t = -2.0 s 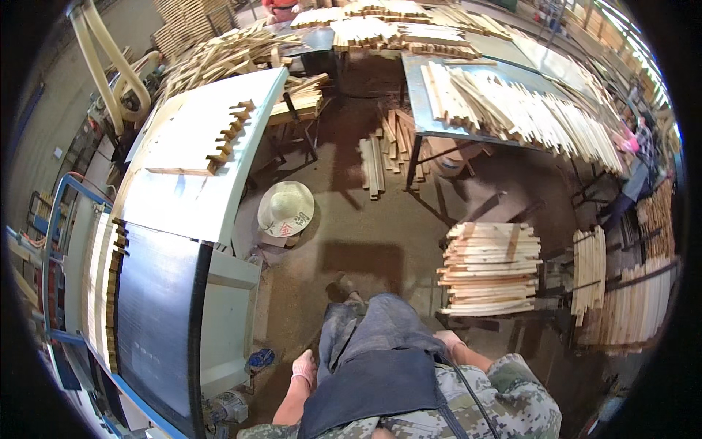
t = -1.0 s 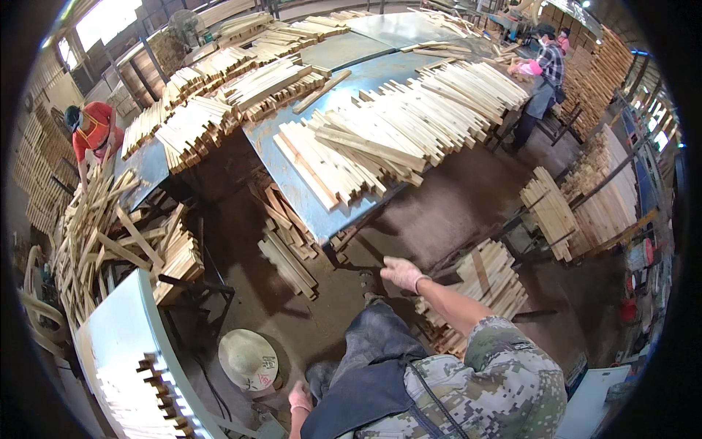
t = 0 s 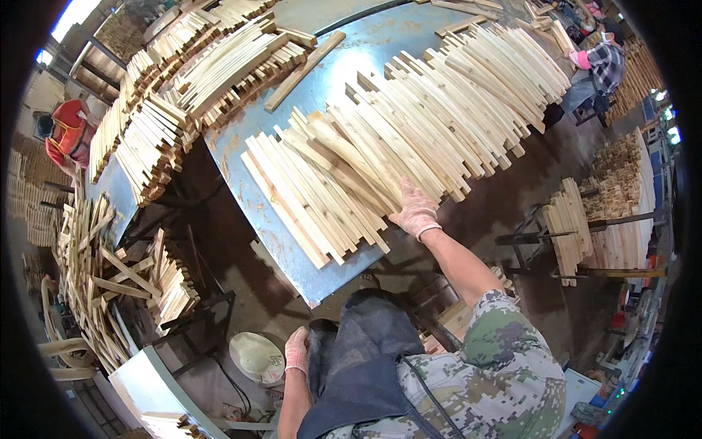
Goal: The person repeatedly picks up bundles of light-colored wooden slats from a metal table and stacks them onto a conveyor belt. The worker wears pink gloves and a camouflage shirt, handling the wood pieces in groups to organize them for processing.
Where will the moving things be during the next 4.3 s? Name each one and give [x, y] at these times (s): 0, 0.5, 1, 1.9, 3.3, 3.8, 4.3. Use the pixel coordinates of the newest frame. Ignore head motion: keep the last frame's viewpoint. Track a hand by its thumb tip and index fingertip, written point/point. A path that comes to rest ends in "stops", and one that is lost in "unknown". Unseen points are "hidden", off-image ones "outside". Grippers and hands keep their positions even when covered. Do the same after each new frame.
small bundle of wooden slats: [360, 162] [357, 162] [353, 206] [355, 205] [446, 337] [482, 367] [479, 349]
left hand: [304, 329]/[307, 334] [336, 318]/[337, 314] [373, 277]/[377, 273] [369, 273]/[367, 273] [285, 346]/[280, 350] [293, 351]/[293, 351] [299, 386]/[300, 385]
right hand: [395, 215]/[408, 177] [401, 222]/[399, 183] [364, 260]/[370, 232] [365, 245]/[378, 232] [432, 364]/[466, 324] [474, 373]/[494, 369] [466, 352]/[484, 352]

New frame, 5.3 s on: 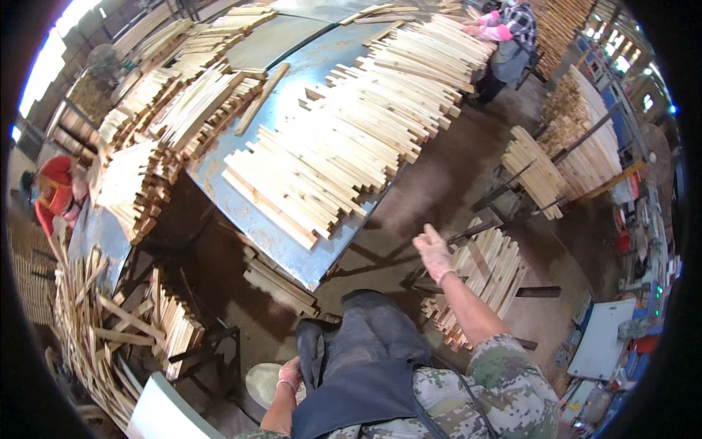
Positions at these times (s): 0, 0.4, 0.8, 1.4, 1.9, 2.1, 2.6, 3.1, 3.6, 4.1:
wide batch of wooden slats: [307, 179] [307, 179] [317, 174] [304, 173] [299, 179] [294, 186] [282, 218] [249, 234] [174, 342] outside
left hand: [302, 357]/[307, 358] [279, 298]/[278, 300] [293, 242]/[288, 249] [263, 245]/[262, 255] [240, 223]/[231, 237] [247, 225]/[235, 238] [257, 276]/[265, 277] [236, 286]/[238, 281] [237, 410]/[223, 401] outside
right hand: [415, 240]/[425, 227] [395, 194]/[415, 178] [417, 171]/[423, 152] [395, 192]/[392, 176] [358, 139]/[358, 135] [352, 154]/[356, 149] [343, 195]/[342, 192] [322, 177]/[322, 178] [200, 238]/[197, 228] outside

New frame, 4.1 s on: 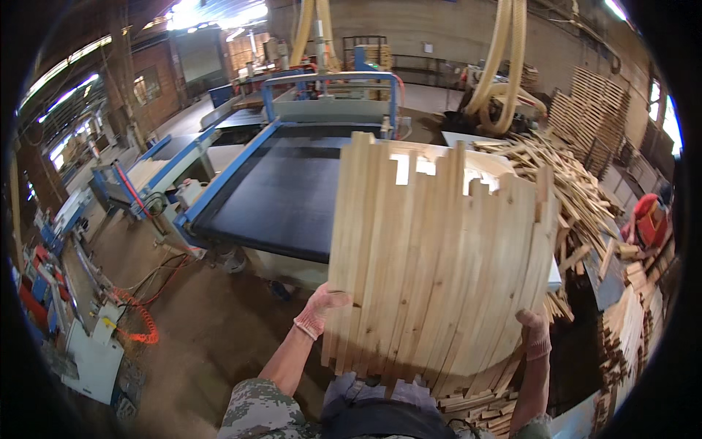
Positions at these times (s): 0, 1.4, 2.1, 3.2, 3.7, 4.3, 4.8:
wide batch of wooden slats: [437, 269] [291, 211] [254, 193] stops
medium batch of wooden slats: [439, 165] [439, 165] [439, 165] [472, 226] [449, 236] [329, 202] [334, 205]
pair of wooden slats: hidden [408, 169] [408, 169] [502, 222] [479, 226] [358, 190] [363, 196]
left hand: [347, 298]/[354, 282] [254, 194]/[248, 199] [224, 197]/[223, 189] [373, 254]/[376, 234] [388, 243]/[384, 220] [305, 232]/[297, 212] [284, 225]/[284, 210]
right hand: [524, 315]/[520, 294] [331, 202]/[336, 205] [291, 192]/[305, 195] [510, 238]/[514, 238] [483, 226]/[494, 238] [361, 202]/[375, 211] [363, 205]/[375, 212]

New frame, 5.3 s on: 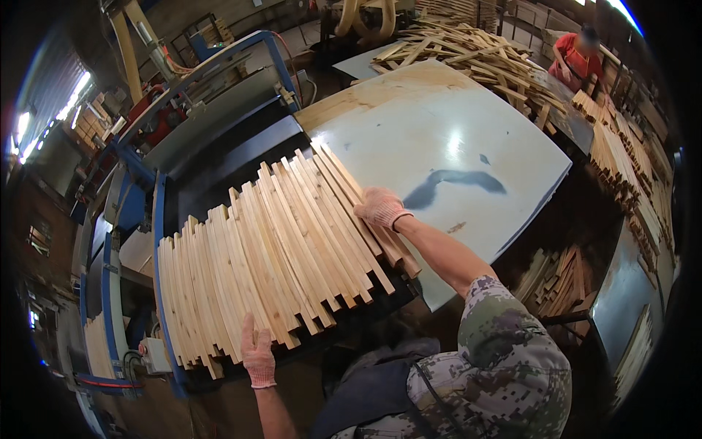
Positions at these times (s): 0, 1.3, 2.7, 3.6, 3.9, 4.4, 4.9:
wide batch of wooden slats: [211, 291] [275, 215] [275, 215] [275, 215] [275, 215] hidden hidden
pair of wooden slats: [365, 209] [404, 271] [404, 271] [404, 271] [404, 271] hidden hidden
left hand: [262, 331]/[249, 317] [174, 375]/[161, 372] [416, 390]/[414, 395] [486, 341]/[477, 338] [531, 281]/[522, 287] [522, 273]/[508, 277] [548, 256]/[539, 262]
right hand: [361, 207]/[370, 202] [366, 239]/[373, 213] [503, 411]/[500, 416] [533, 393]/[528, 396] [572, 346]/[570, 350] [573, 298]/[569, 304] [565, 284]/[560, 290]

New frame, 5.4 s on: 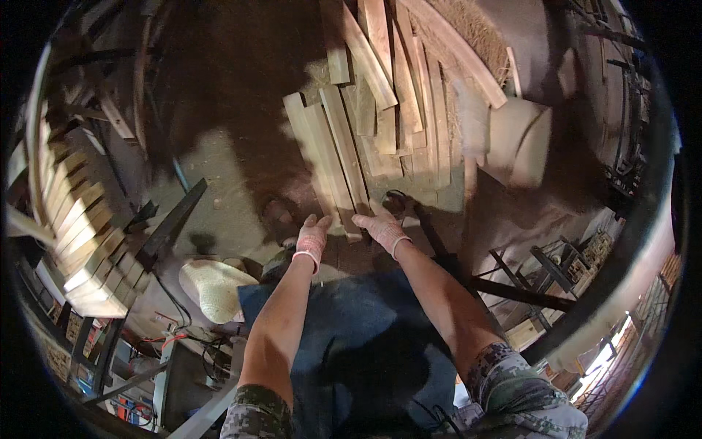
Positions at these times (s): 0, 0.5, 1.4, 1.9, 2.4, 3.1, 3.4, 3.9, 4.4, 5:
bundle of uneven wood offcuts: [335, 154] [326, 150] [363, 66] [369, 65] [372, 76] [375, 89] [376, 95] [372, 102] [371, 109] [382, 113]
left hand: [322, 216]/[320, 212] [331, 192]/[321, 194] [366, 101]/[348, 93] [354, 77]/[337, 73] [355, 97]/[345, 99] [346, 116]/[352, 121] [341, 110]/[347, 117] [332, 107]/[341, 119] [325, 97]/[340, 107] [337, 97]/[352, 107]
right hand: [354, 218]/[373, 199] [336, 200]/[351, 190] [365, 117]/[371, 106] [480, 82]/[504, 71] [414, 126]/[427, 123] [438, 114]/[448, 121] [426, 119]/[428, 125] [401, 127]/[396, 127] [426, 105]/[443, 101] [429, 102]/[436, 115]

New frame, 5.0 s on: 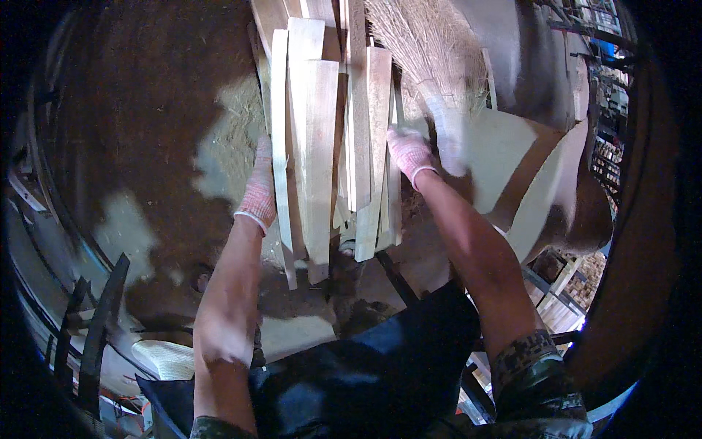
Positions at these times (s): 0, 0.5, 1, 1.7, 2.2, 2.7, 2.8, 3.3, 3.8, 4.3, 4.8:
bundle of uneven wood offcuts: [329, 148] [295, 157] [306, 144] [300, 147] [268, 162] [277, 170] [272, 177] [270, 195] [285, 274] hidden hidden
left hand: [266, 133]/[288, 141] [222, 152]/[244, 152] [234, 146]/[261, 146] [232, 135]/[265, 141] [197, 159]/[239, 155] [208, 160]/[251, 158] [204, 161]/[247, 159] [193, 244]/[241, 238] [210, 418]/[260, 379] unknown
right hand: [389, 124]/[396, 139] [370, 119]/[363, 128] [370, 109]/[361, 136] [361, 113]/[343, 130] [331, 128]/[302, 133] [324, 142]/[307, 148] [321, 149]/[302, 154] [342, 214]/[322, 213] [406, 359]/[376, 325] [567, 429]/[546, 405] unknown

